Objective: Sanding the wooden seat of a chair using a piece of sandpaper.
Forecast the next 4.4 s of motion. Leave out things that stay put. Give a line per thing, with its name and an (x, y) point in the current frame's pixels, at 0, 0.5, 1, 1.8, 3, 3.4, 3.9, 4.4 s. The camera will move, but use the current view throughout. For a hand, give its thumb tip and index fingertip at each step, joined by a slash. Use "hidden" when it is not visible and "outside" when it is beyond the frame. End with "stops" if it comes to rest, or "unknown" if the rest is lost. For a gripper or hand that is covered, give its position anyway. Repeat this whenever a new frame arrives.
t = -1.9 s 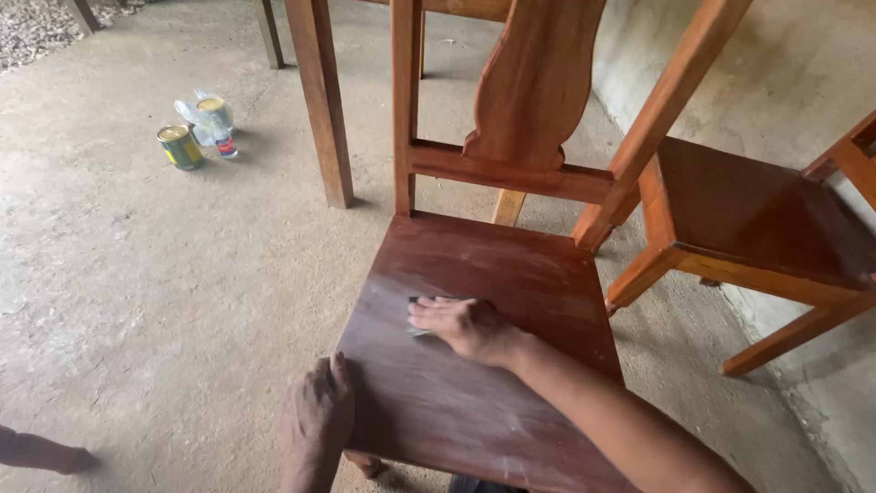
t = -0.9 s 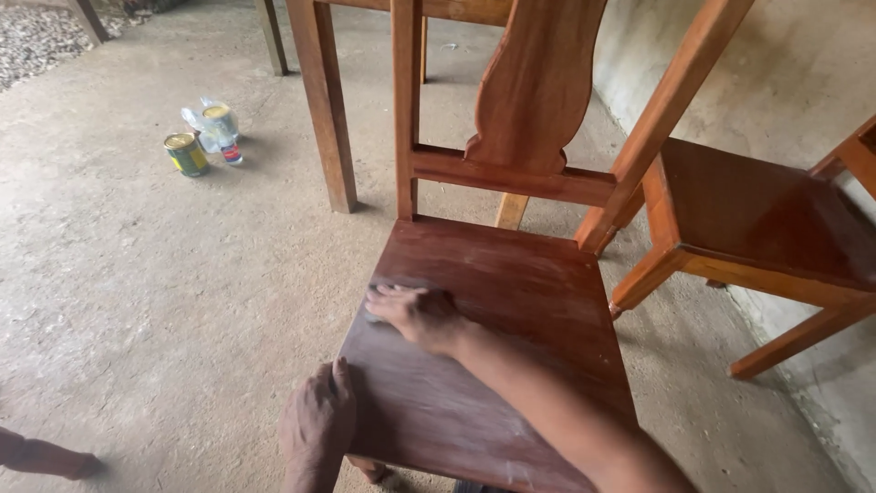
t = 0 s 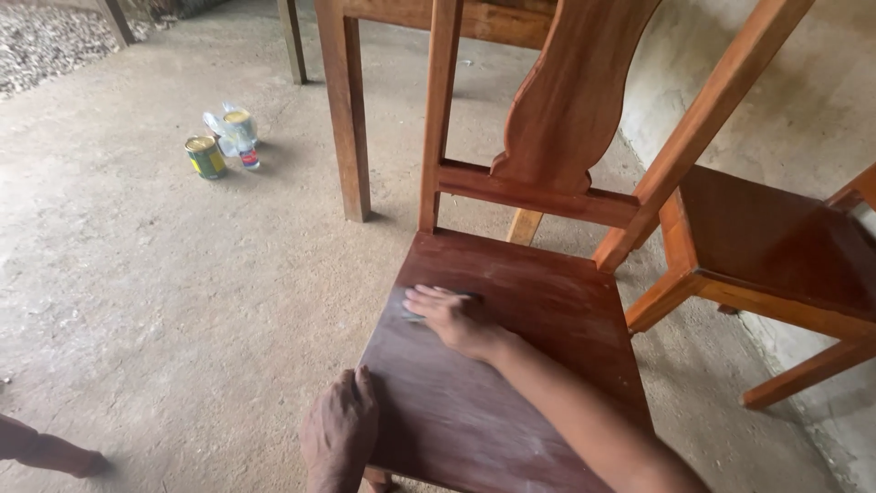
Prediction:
dark piece of sandpaper: (427, 307) (462, 329) (465, 330) (421, 304) (399, 319) (439, 351) (449, 364) (445, 369)
right hand: (423, 314)/(408, 307) (459, 340)/(449, 335) (457, 343)/(448, 335) (410, 311)/(403, 306) (390, 327)/(380, 326) (432, 355)/(422, 353) (443, 372)/(434, 370) (437, 376)/(426, 372)

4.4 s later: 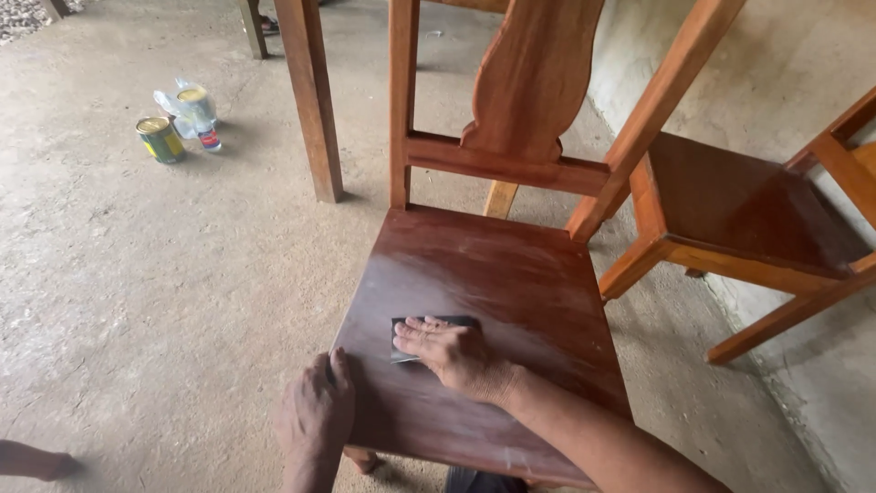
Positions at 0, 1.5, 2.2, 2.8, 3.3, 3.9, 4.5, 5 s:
dark piece of sandpaper: (416, 338) (330, 406) (416, 415) (442, 410) (424, 399) (429, 378) (418, 342) (555, 338)
left hand: (337, 351)/(334, 370) (334, 385)/(350, 374) (341, 390)/(354, 385) (346, 385)/(364, 392) (342, 388)/(356, 388) (349, 386)/(360, 382) (345, 389)/(361, 385) (352, 380)/(360, 376)
right hand: (408, 346)/(397, 343) (322, 426)/(309, 425) (401, 438)/(388, 434) (425, 423)/(413, 420) (409, 418)/(397, 411) (409, 392)/(398, 382) (404, 358)/(395, 351) (526, 348)/(513, 337)

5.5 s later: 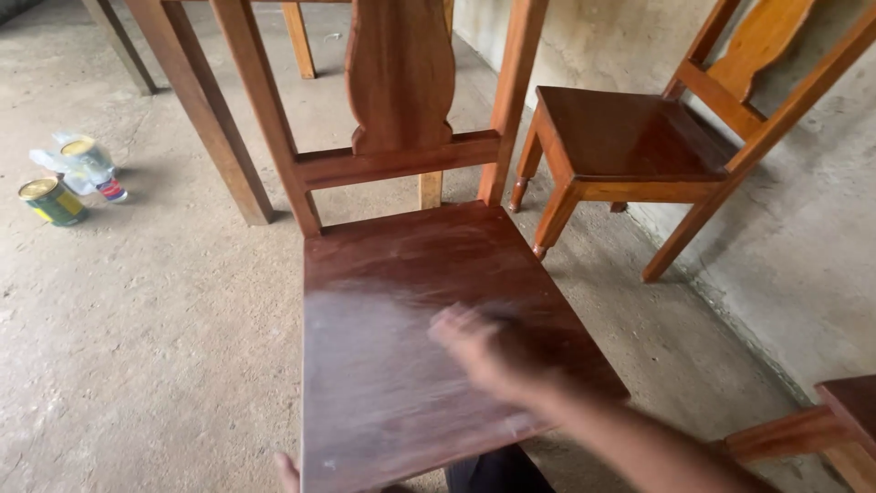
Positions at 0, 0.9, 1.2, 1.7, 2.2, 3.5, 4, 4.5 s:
dark piece of sandpaper: (463, 325) (360, 301) (355, 304) (338, 306) (322, 305) (333, 302) (381, 297) (410, 297)
right hand: (471, 326)/(472, 333) (351, 310)/(339, 310) (337, 320)/(324, 312) (330, 312)/(322, 312) (316, 310)/(304, 311) (329, 314)/(321, 317) (370, 311)/(358, 307) (393, 302)/(383, 304)

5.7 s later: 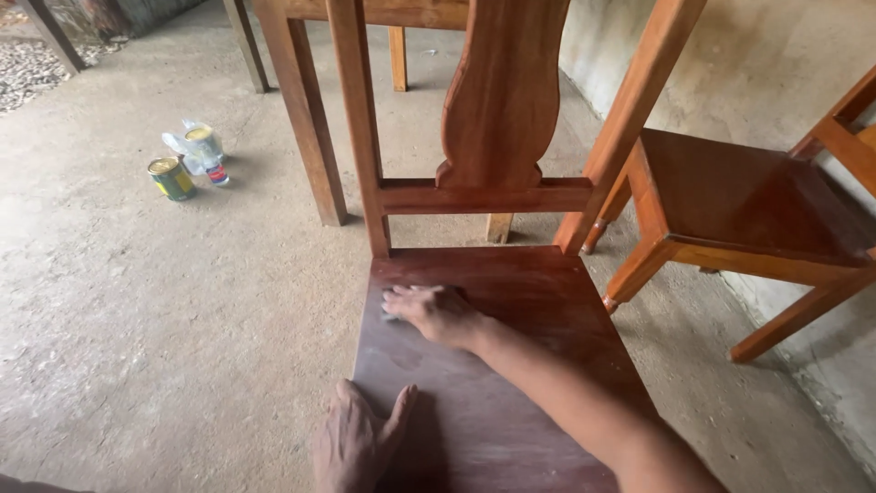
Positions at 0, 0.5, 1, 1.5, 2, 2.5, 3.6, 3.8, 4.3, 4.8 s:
dark piece of sandpaper: (404, 304) (404, 307) (399, 312) (416, 320) (402, 301) (405, 296) (387, 283) (373, 279) (372, 276) (372, 284)
right hand: (394, 314)/(385, 312) (394, 321)/(383, 313) (388, 321)/(381, 319) (404, 324)/(394, 321) (394, 307)/(383, 300) (400, 303)/(388, 296) (380, 291)/(372, 289) (367, 291)/(359, 288) (360, 283)/(361, 290) (357, 289)/(352, 293)

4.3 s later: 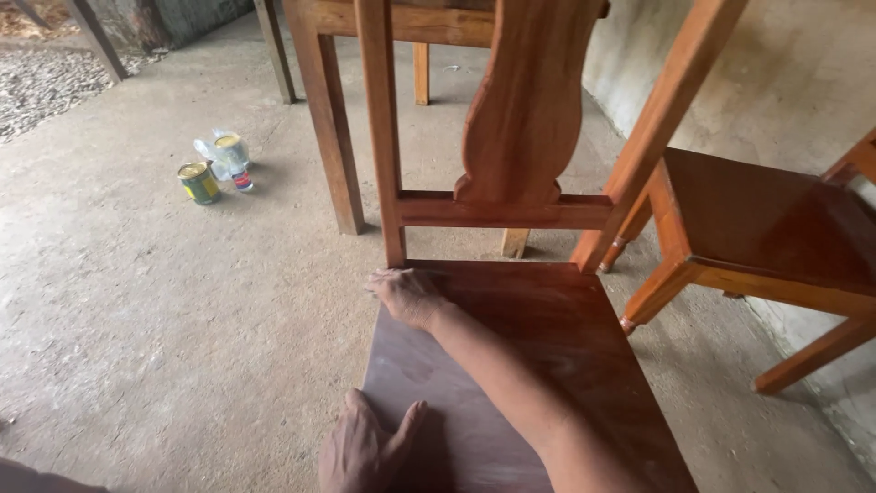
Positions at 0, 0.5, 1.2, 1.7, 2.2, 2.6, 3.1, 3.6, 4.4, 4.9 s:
dark piece of sandpaper: (387, 282) (387, 290) (439, 311) (431, 323) (419, 322) (393, 319) (426, 277) (430, 270) (429, 281) (417, 274)
left hand: (423, 405)/(364, 417) (422, 407)/(364, 420) (424, 405)/(367, 417) (417, 406)/(362, 414) (423, 404)/(367, 416) (417, 420)/(384, 402) (425, 408)/(365, 414) (426, 405)/(365, 417) (425, 399)/(368, 413) (423, 393)/(368, 409)
right hand: (375, 288)/(376, 295) (372, 295)/(366, 299) (428, 319)/(414, 315) (420, 326)/(406, 325) (408, 328)/(397, 326) (383, 324)/(368, 323) (435, 283)/(417, 283) (436, 273)/(425, 277) (430, 282)/(416, 283) (419, 273)/(412, 278)

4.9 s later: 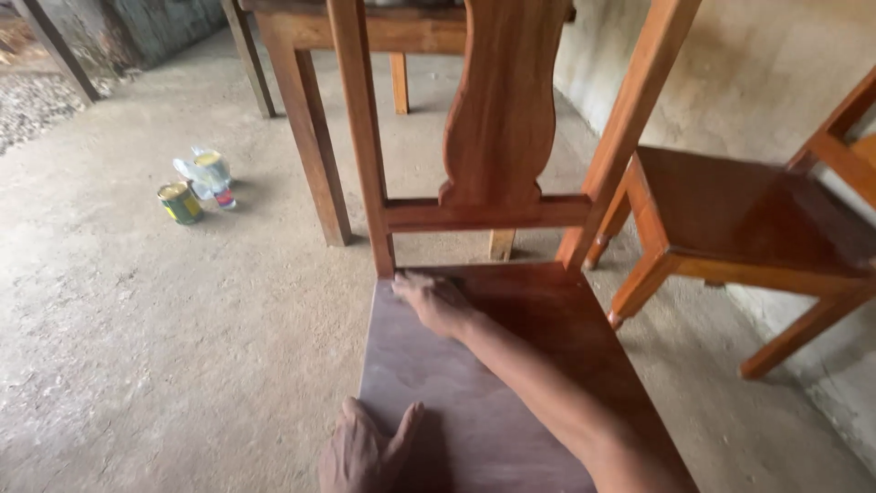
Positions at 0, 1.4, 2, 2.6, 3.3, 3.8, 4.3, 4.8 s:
dark piece of sandpaper: (407, 285) (414, 272) (415, 276) (416, 270) (445, 288) (439, 279) (464, 271) (476, 273)
right hand: (408, 283)/(402, 288) (419, 277)/(414, 282) (406, 278)/(405, 287) (407, 274)/(402, 281) (430, 278)/(431, 281) (437, 274)/(430, 289) (465, 278)/(454, 273) (476, 282)/(463, 275)

